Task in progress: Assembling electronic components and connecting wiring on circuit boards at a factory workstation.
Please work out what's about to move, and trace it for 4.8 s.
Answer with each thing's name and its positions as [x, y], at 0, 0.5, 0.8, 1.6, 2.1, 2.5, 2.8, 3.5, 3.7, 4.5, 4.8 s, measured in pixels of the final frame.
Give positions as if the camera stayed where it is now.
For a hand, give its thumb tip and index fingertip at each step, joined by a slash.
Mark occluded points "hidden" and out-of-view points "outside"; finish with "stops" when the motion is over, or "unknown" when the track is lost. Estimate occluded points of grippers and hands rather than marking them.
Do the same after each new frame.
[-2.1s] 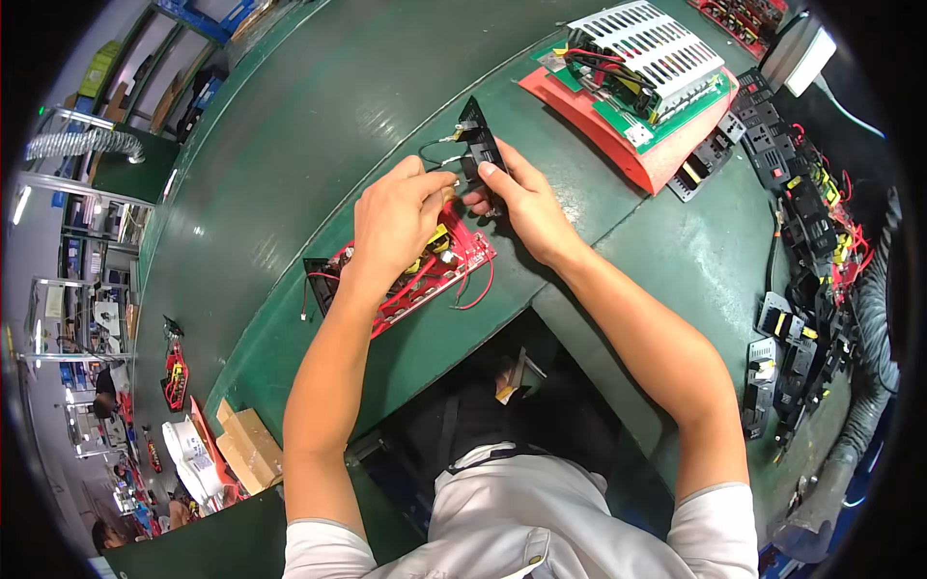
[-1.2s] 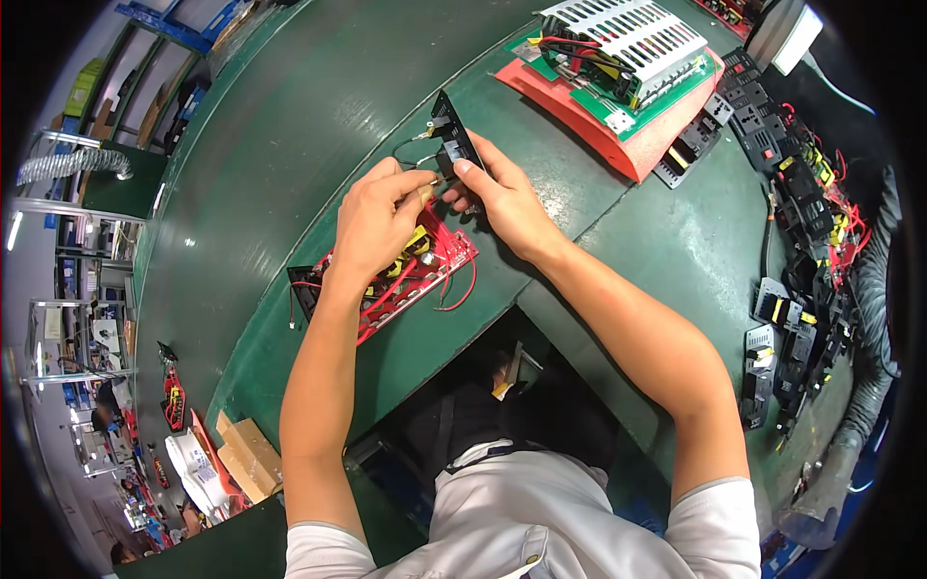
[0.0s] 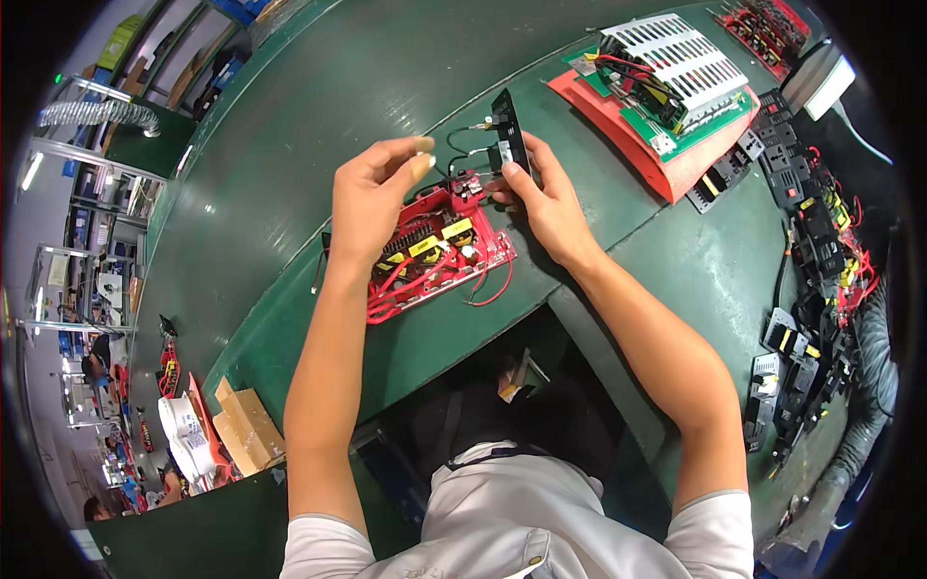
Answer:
black socket panel with wires: [508, 139] [511, 146] [508, 147] [495, 155] [493, 155] [492, 156] [491, 157] [507, 147] [510, 145] [535, 149] [535, 149]
left hand: [426, 160]/[425, 140] [464, 149]/[458, 134] [461, 148]/[453, 132] [446, 148]/[457, 134] [447, 149]/[457, 134] [448, 151]/[457, 139] [458, 154]/[459, 140] [435, 148]/[421, 116] [429, 223]/[415, 188] [423, 196]/[425, 144] [422, 206]/[435, 167]
right hand: [505, 162]/[506, 133] [499, 174]/[510, 116] [497, 177]/[508, 118] [487, 183]/[490, 120] [489, 184]/[489, 122] [486, 185]/[490, 123] [486, 185]/[490, 123] [494, 167]/[500, 109] [497, 166]/[510, 120] [506, 342]/[482, 320] [520, 330]/[493, 310]

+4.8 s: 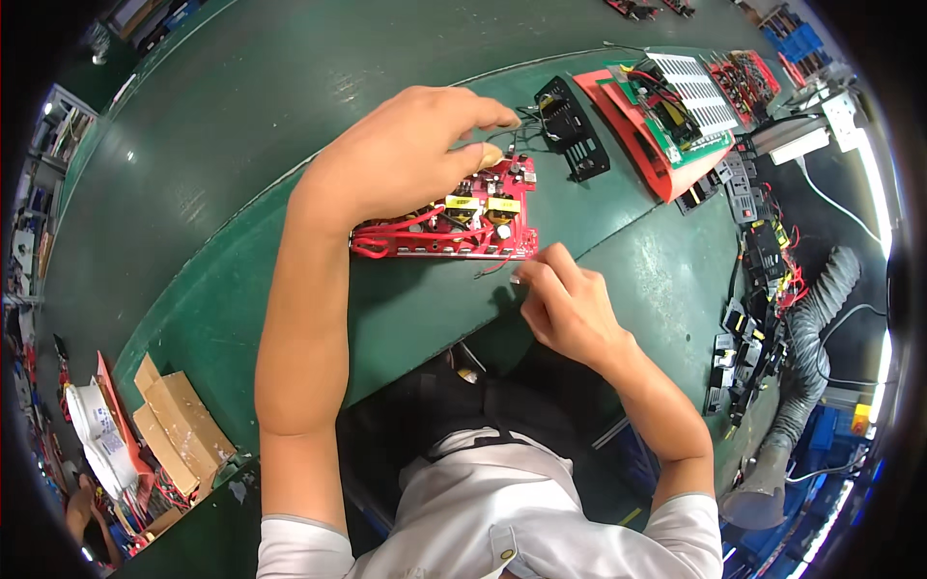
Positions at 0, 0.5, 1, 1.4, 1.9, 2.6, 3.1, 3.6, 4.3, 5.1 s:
black socket panel with wires: [571, 129] [571, 129] [571, 129] [571, 129] [571, 129] [551, 131] [554, 125] stops
left hand: [486, 148]/[503, 114] [527, 203]/[560, 161] [569, 223]/[572, 179] [557, 205]/[562, 194] [560, 202]/[568, 187] [524, 182]/[524, 171] [522, 181]/[525, 169] [527, 179]/[527, 168] [529, 201]/[542, 107] [595, 207]/[595, 202]
right hand: [531, 299]/[516, 274] [550, 209]/[552, 208] [571, 198]/[570, 189] [582, 201]/[569, 211] [575, 202]/[570, 208] [550, 176]/[553, 151] [561, 178]/[566, 141] [558, 180]/[568, 142] [588, 166]/[605, 145] [626, 192]/[612, 183]

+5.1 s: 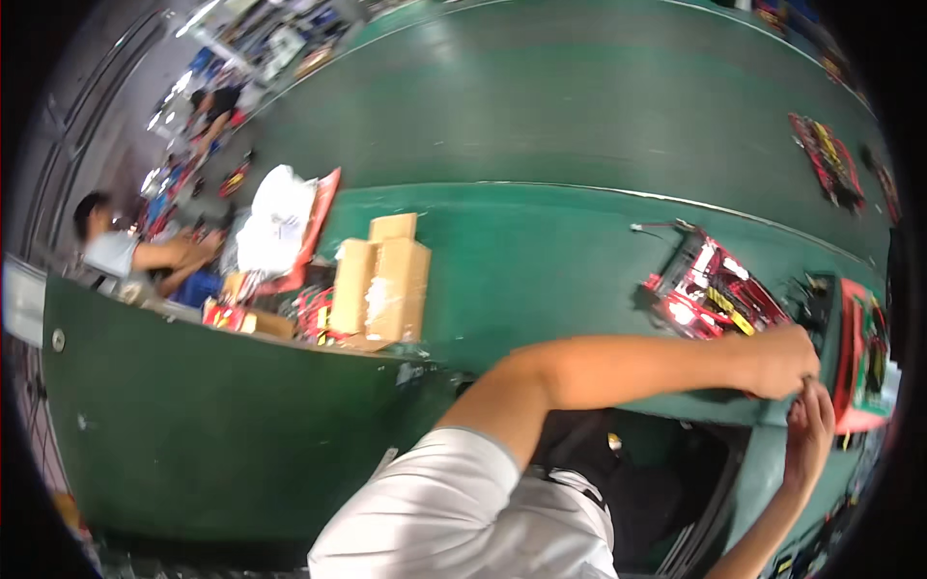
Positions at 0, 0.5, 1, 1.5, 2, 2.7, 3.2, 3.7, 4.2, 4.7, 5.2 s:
red circuit board: [717, 295] [717, 295] [717, 295] [717, 295] [717, 295] [717, 295] [717, 295] [717, 306] [631, 185] [458, 121] [458, 121]
black socket panel with wires: [815, 304] [815, 304] [815, 304] [815, 302] [818, 306] [825, 308] [821, 308] [808, 308] [739, 181] [542, 76] [542, 76]
red circuit board: [829, 159] [829, 159] [829, 159] [829, 159] [829, 159] [829, 159] [829, 159] [829, 159] [829, 159] [829, 159] [649, 97]
left hand: [789, 387]/[790, 383] [796, 377]/[791, 368] [790, 334]/[797, 323] [771, 330]/[777, 321] [767, 329]/[777, 320] [766, 327]/[774, 321] [768, 327]/[776, 328] [668, 274]/[678, 209] [555, 148]/[577, 124] [480, 92]/[472, 74] [660, 130]/[665, 106]
right hand: [811, 392]/[808, 377] [811, 379]/[804, 372] [825, 347]/[844, 335] [782, 348]/[807, 326] [783, 348]/[807, 325] [783, 347]/[805, 323] [770, 349]/[795, 322] [775, 340]/[788, 320] [775, 343]/[795, 324] [767, 347]/[786, 326] [764, 338]/[780, 319]

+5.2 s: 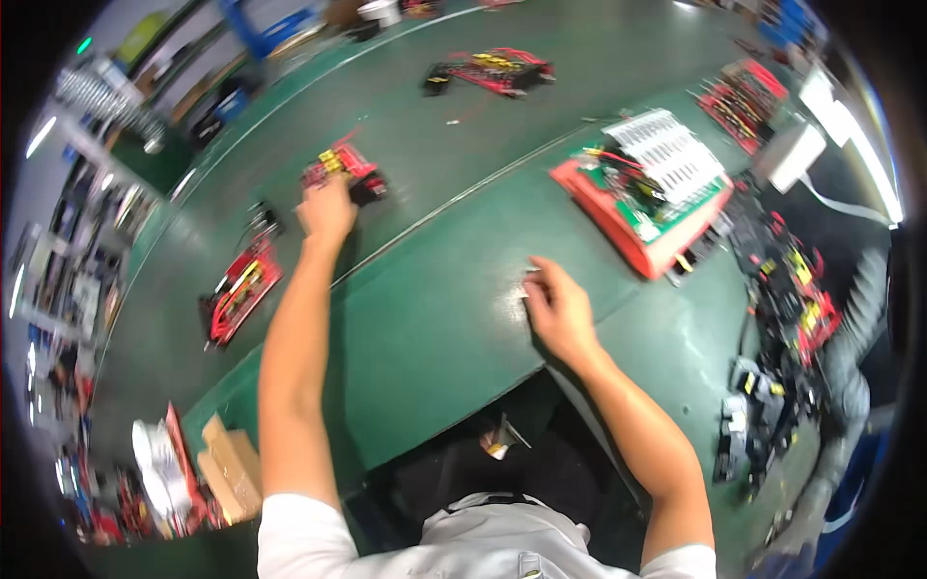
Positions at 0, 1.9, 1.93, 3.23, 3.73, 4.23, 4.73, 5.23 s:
red circuit board: [343, 174] [276, 389] stops
red circuit board: [501, 71] [501, 71] [501, 71] [431, 105] [425, 179] [442, 310] [420, 294] [427, 290]
black plastic panel with yellow tab: hidden [797, 323] [798, 313] [566, 233] [584, 217] [582, 218] [583, 214] [590, 216]
left hand: [347, 204]/[341, 181] [454, 271]/[457, 261] [450, 270]/[454, 260] [437, 112]/[432, 108] [354, 235]/[368, 212] [360, 339]/[366, 331] [324, 285]/[312, 238] [368, 299]/[360, 271]
right hand: [530, 286]/[532, 259] [799, 344]/[803, 310] [796, 326]/[798, 294] [552, 255]/[576, 223] [569, 227]/[577, 211] [567, 228]/[577, 210] [569, 232]/[583, 209] [572, 235]/[607, 194]

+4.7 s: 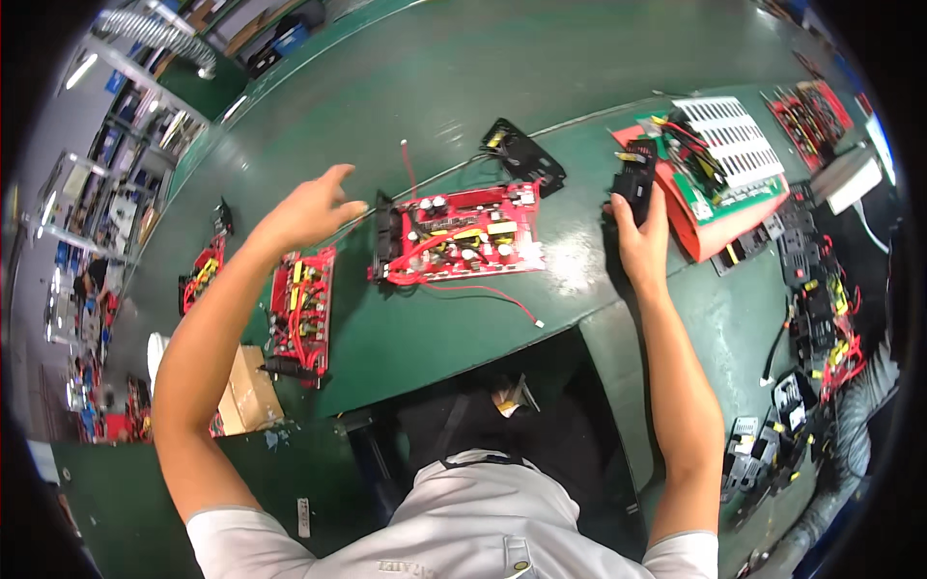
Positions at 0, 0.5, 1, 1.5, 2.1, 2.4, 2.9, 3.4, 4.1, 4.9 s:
red circuit board: [459, 234] [466, 232] [456, 253] [471, 263] [468, 274] [457, 271] stops
black socket panel with wires: [523, 156] [523, 156] [523, 156] [533, 172] [530, 181] [538, 170] [501, 180] stops
black plastic panel with yellow tab: [634, 182] [640, 184] [623, 205] stops
left hand: [363, 212]/[357, 166] [405, 232]/[401, 204] [392, 246]/[366, 203] [414, 200]/[413, 166] [402, 240]/[408, 210] [393, 242]/[397, 216] [421, 201]/[417, 166] [423, 193]/[433, 186] [422, 264]/[433, 252] [417, 280]/[432, 264]
right hand: [618, 197]/[635, 177] [620, 200]/[660, 165] [564, 221]/[570, 193] [564, 198]/[569, 190] [567, 197]/[570, 194] [581, 195]/[587, 188] [547, 329]/[549, 307] [525, 307]/[521, 299] [464, 328]/[437, 307] [437, 309]/[430, 299]

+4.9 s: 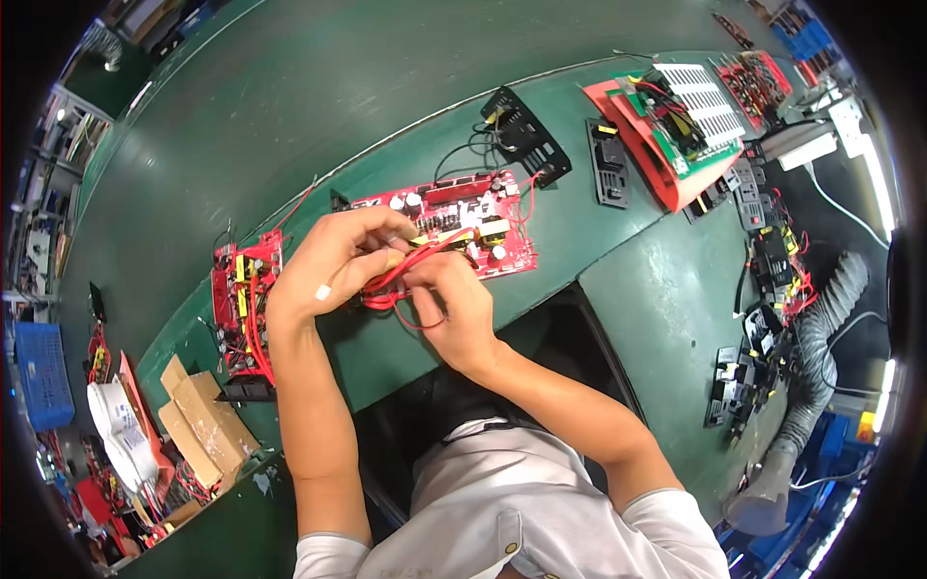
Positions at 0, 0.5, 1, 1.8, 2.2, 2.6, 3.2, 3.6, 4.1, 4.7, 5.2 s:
left hand: [393, 255]/[407, 233] [280, 135]/[279, 118] [465, 126]/[452, 76] [481, 173]/[478, 165] [479, 176]/[479, 165] [465, 169]/[447, 123] [424, 171]/[429, 151] [457, 193]/[460, 170] [450, 194]/[446, 161] [451, 194]/[444, 160] [443, 210]/[457, 196]
right hand: [418, 285]/[414, 274] [504, 217]/[492, 191] [518, 142]/[511, 95] [528, 152]/[514, 135] [493, 187]/[496, 189] [485, 149]/[480, 150] [472, 194]/[464, 174] [468, 187]/[463, 179] [478, 186]/[475, 183] [481, 182]/[476, 171] [497, 180]/[494, 168]

